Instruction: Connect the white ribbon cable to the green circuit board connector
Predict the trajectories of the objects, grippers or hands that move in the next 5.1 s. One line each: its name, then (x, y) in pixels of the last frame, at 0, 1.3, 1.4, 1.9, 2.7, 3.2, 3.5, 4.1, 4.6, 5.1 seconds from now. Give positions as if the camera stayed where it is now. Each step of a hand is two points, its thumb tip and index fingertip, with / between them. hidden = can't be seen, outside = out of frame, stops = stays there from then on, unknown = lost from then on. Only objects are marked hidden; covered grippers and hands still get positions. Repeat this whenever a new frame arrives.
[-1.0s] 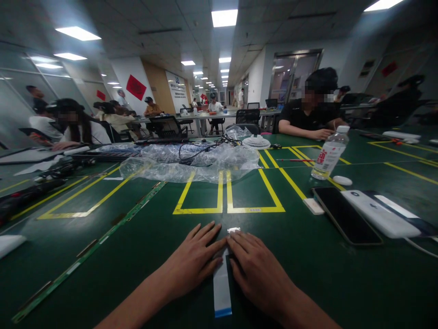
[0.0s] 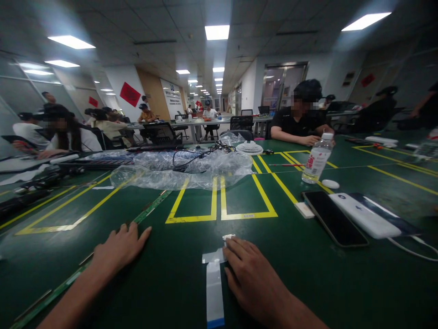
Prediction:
white ribbon cable with blue tip: (214, 281) (214, 278) (214, 279) (215, 279) (216, 278) (211, 276) (195, 253) (159, 228) (182, 235) (213, 275)
long green circuit board: hidden hidden hidden (208, 232) (208, 232) (199, 234) (164, 236) (103, 249) (96, 253) (96, 253)
right hand: (227, 269)/(219, 248) (226, 266)/(221, 247) (226, 266)/(221, 247) (227, 265)/(221, 245) (229, 265)/(221, 249) (230, 259)/(221, 241) (231, 259)/(222, 241) (233, 257)/(222, 243) (234, 255)/(223, 242) (226, 268)/(216, 244)

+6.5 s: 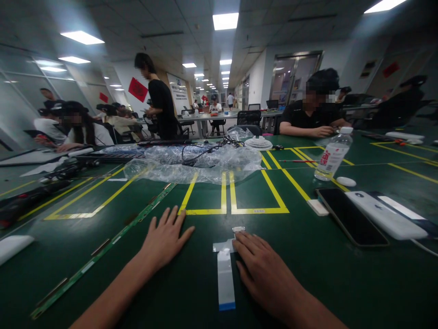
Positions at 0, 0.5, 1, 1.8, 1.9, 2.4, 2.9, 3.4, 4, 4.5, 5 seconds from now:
long green circuit board: (112, 245) (120, 240) (162, 222) (212, 226) (213, 226) (214, 228) (215, 227) (215, 227) (212, 229) stops
left hand: (192, 228)/(184, 210) (166, 220)/(151, 214) (192, 230)/(183, 210) (227, 255)/(229, 225) (228, 256)/(230, 226) (229, 262)/(232, 227) (221, 261)/(231, 228) (224, 259)/(232, 228) (221, 251)/(227, 228) (217, 242)/(220, 223) (217, 243)/(220, 222)
right hand: (240, 264)/(230, 242) (240, 265)/(230, 242) (240, 264)/(230, 242) (238, 264)/(227, 244) (237, 264)/(227, 244) (236, 266)/(226, 246) (238, 267)/(227, 249) (240, 266)/(229, 250) (239, 265)/(228, 250) (239, 266)/(229, 252) (301, 204)/(298, 194)

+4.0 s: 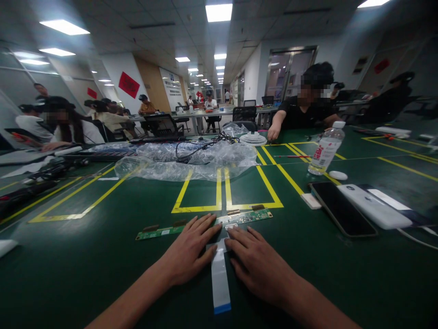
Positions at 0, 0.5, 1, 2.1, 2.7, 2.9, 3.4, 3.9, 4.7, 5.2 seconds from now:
white ribbon cable with blue tip: (219, 267) (218, 269) (219, 269) (219, 269) (219, 269) (218, 269) (210, 265) (162, 234) (167, 229) (172, 231)
long green circuit board: (206, 225) (207, 225) (206, 225) (206, 226) (206, 225) (205, 226) (182, 234) (113, 240) (107, 247) (107, 247)
left hand: (216, 247)/(222, 224) (212, 238)/(215, 218) (212, 239)/(215, 218) (212, 239)/(215, 218) (212, 238)/(216, 218) (211, 237)/(215, 221) (187, 221)/(193, 220) (130, 219)/(134, 218) (162, 214)/(156, 202) (174, 217)/(170, 210)
right hand: (234, 260)/(223, 245) (234, 260)/(223, 247) (294, 198)/(291, 188) (325, 203)/(345, 188) (243, 231)/(238, 215) (229, 250)/(222, 232) (236, 251)/(224, 234) (237, 252)/(227, 238) (237, 252)/(227, 239) (237, 253)/(226, 241)

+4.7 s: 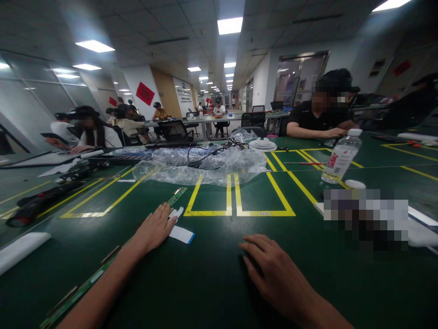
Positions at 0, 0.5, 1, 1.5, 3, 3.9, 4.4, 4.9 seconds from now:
white ribbon cable with blue tip: (178, 231) (183, 234) (184, 235) (214, 248) (229, 278) (226, 285) (229, 286) (227, 283)
long green circuit board: (129, 246) (129, 246) (129, 246) (129, 246) (193, 233) (212, 237) stops
left hand: (175, 216)/(169, 205) (186, 220)/(182, 213) (182, 229)/(183, 216) (215, 245)/(218, 225) (220, 247)/(218, 221) (232, 270)/(235, 232) (230, 270)/(235, 232) (222, 247)/(227, 233)
right hand: (248, 259)/(238, 245) (248, 260)/(237, 248) (248, 261)/(237, 249) (246, 263)/(235, 251) (240, 275)/(230, 248) (237, 277)/(227, 253) (241, 275)/(228, 253) (243, 266)/(232, 259)

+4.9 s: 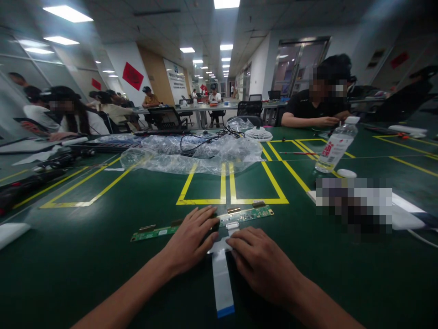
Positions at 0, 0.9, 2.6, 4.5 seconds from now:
white ribbon cable with blue tip: (220, 268) (188, 227) (136, 208) (222, 260)
long green circuit board: (204, 225) (158, 215) (65, 234) hidden
left hand: (215, 235)/(221, 221) (177, 204)/(175, 205) (138, 209)/(130, 197) unknown
right hand: (236, 253)/(225, 246) (240, 248)/(231, 246) (239, 246)/(231, 244) (234, 257)/(227, 231)

